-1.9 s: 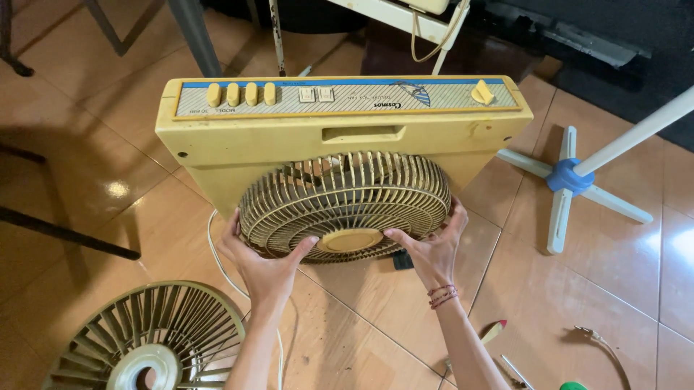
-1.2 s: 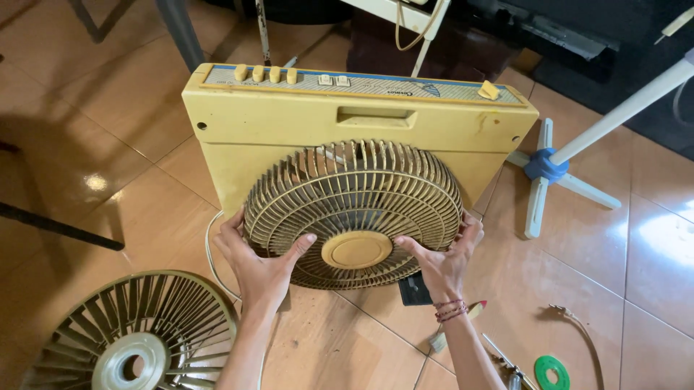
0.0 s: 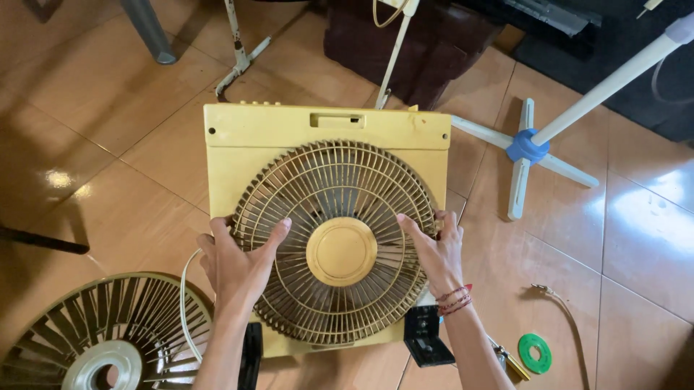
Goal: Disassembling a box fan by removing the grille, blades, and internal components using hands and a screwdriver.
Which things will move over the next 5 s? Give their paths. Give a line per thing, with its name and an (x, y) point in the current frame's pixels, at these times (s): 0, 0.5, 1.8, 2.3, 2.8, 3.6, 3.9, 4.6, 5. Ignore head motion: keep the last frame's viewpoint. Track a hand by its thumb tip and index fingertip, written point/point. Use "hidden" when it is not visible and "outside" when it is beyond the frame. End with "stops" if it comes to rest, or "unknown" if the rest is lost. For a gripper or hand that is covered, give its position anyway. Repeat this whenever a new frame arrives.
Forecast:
yellow box fan: (331, 233) (325, 246) (340, 240) stops
clear-handled screwdriver with yellow shaft: (502, 361) (502, 361) (502, 361) (502, 361) (502, 361) (508, 352) (520, 326) (456, 276) (399, 287)
left hand: (290, 218)/(236, 220) (289, 206)/(240, 221) (387, 296)/(367, 247) (422, 324)/(412, 273) (402, 314)/(415, 271) (333, 284)/(333, 282) (379, 301)/(387, 254) (403, 321)/(396, 278) (356, 314)/(355, 306)
right hand: (396, 214)/(429, 215) (385, 211)/(413, 212) (418, 259)/(434, 234) (436, 296)/(437, 287) (457, 306)/(461, 280) (547, 354)/(549, 356) (572, 324)/(564, 321) (475, 279)/(471, 278) (405, 303)/(406, 294)

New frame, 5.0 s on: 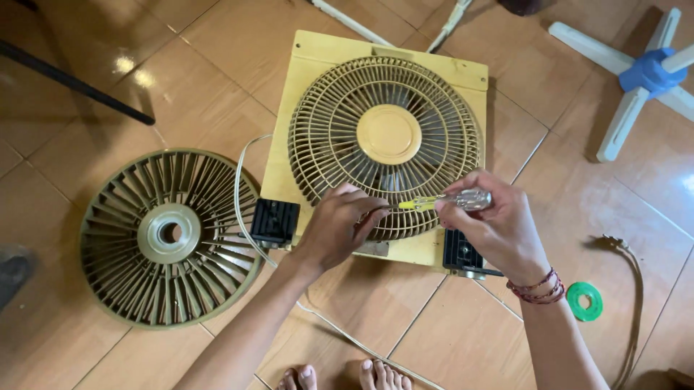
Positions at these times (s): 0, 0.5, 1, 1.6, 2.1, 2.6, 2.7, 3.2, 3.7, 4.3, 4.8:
clear-handled screwdriver with yellow shaft: (434, 203) (364, 212) (327, 208) (308, 216) (300, 212) (292, 203) (291, 203) (287, 207) (284, 203) (282, 201) (269, 215)
left hand: (387, 213)/(386, 208) (317, 204)/(326, 199) (269, 214)/(275, 202) (231, 213)/(243, 203) (245, 234)/(243, 202) (260, 244)/(244, 210) (260, 246)/(244, 211) (259, 253)/(242, 212) stops
right hand: (441, 208)/(443, 199) (362, 224)/(355, 205) (319, 219)/(315, 208) (285, 228)/(293, 217) (277, 214)/(283, 209) (267, 203)/(277, 202) (267, 203)/(275, 202) (261, 204)/(273, 205) (255, 199)/(269, 201) (251, 203)/(268, 204) (246, 221)/(259, 208)

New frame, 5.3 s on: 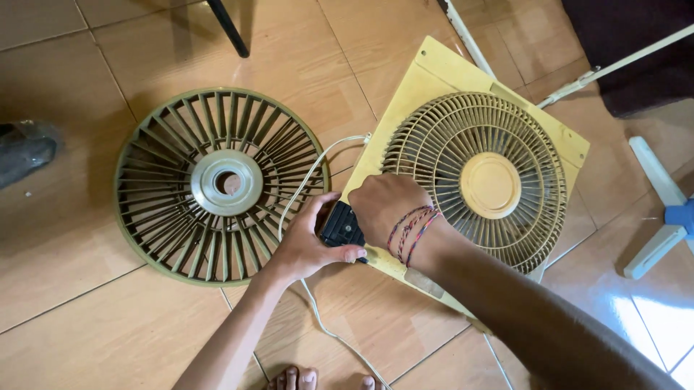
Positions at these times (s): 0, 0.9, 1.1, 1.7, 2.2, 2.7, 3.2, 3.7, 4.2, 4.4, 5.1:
clear-handled screwdriver with yellow shaft: (372, 203) (381, 197) (380, 197) (378, 199) (391, 201) (404, 202) (386, 205) (378, 214) (382, 197) (399, 210) (370, 208)
left hand: (366, 257)/(342, 194) (372, 261)/(346, 196) (371, 261)/(344, 196) (374, 264)/(352, 202) (371, 262)/(348, 199) (373, 265)/(347, 199) (370, 266)/(347, 202) (370, 270)/(345, 203) (377, 232)/(393, 176) (392, 237)/(420, 194) (366, 223)/(378, 182)
right hand: (370, 213)/(377, 216) (382, 141)/(378, 188) (394, 152)/(389, 207) (347, 200)/(383, 225) (396, 172)/(395, 219) (375, 199)/(405, 221) (370, 191)/(371, 208) (358, 216)/(378, 209) (374, 218)/(390, 199) (393, 224)/(403, 205) (378, 270)/(391, 265)

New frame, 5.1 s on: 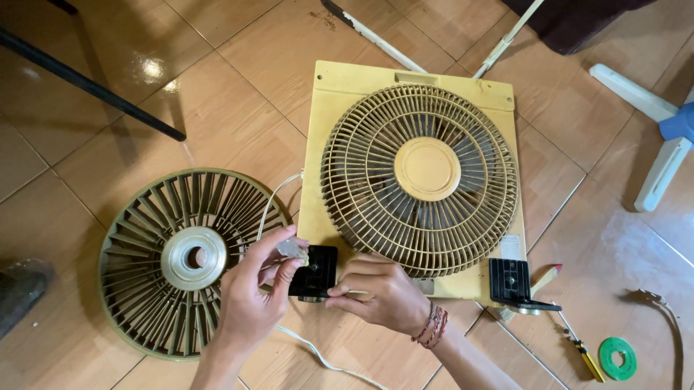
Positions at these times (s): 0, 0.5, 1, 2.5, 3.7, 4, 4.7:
clear-handled screwdriver with yellow shaft: (294, 251) (305, 263) (310, 264) (294, 239) (291, 261) (320, 282) (305, 280)
left hand: (299, 265)/(289, 226) (313, 271)/(313, 244) (306, 271)/(317, 246) (304, 232)/(308, 254) (308, 267)/(288, 241) (311, 284)/(323, 262) (308, 287)/(303, 258)
right hand: (329, 305)/(340, 295) (330, 304)/(337, 296) (330, 305)/(339, 295) (330, 304)/(334, 297) (324, 311)/(332, 301) (323, 310)/(325, 290) (285, 309)/(278, 286)

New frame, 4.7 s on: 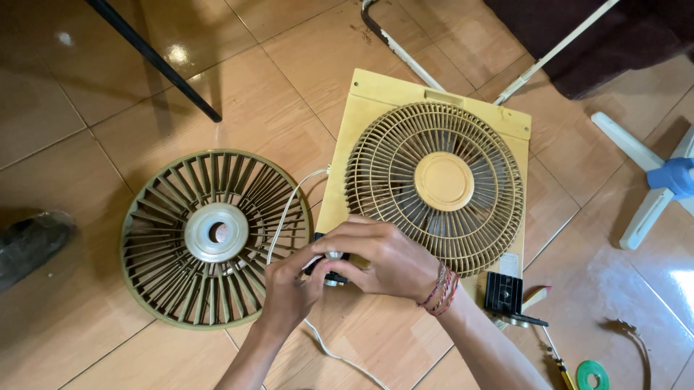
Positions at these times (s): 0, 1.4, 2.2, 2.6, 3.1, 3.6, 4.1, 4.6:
clear-handled screwdriver with yellow shaft: (334, 255) (334, 250) (339, 256) (336, 265) (336, 265) (339, 268) (342, 267) (344, 263)
left hand: (330, 266)/(330, 237) (337, 266)/(330, 246) (340, 268)/(337, 251) (337, 275)/(338, 261) (341, 275)/(338, 259) (342, 281)/(345, 256) (343, 283)/(351, 259) (348, 274)/(341, 261)
right hand: (322, 273)/(316, 253) (328, 266)/(326, 243) (340, 274)/(331, 259) (339, 278)/(328, 266) (347, 276)/(323, 268) (340, 283)/(329, 260) (344, 279)/(343, 260) (332, 281)/(357, 261)

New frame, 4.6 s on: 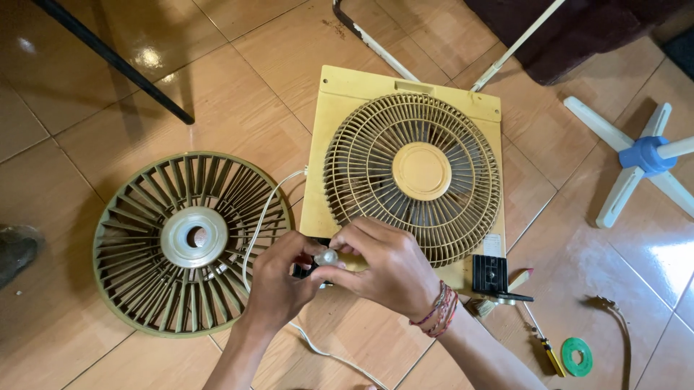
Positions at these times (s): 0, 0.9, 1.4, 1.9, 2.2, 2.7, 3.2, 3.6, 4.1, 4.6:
clear-handled screwdriver with yellow shaft: (327, 258) (320, 254) (317, 250) (317, 253) (311, 262) (317, 255) (318, 250) (319, 247) (279, 231) (275, 234)
left hand: (333, 269)/(325, 256) (326, 261)/(322, 250) (323, 263)/(311, 248) (325, 259)/(314, 250) (315, 271)/(321, 253) (318, 268)/(316, 238) (318, 262)/(320, 243) (319, 263)/(317, 237) (297, 243)/(280, 230) (291, 243)/(273, 232)
right hand: (315, 275)/(339, 254) (308, 266)/(312, 252) (309, 263)/(314, 244) (305, 274)/(306, 244) (313, 271)/(305, 260) (325, 265)/(301, 253) (320, 262)/(304, 241) (324, 260)/(307, 239) (334, 241)/(323, 230) (323, 250)/(315, 242)

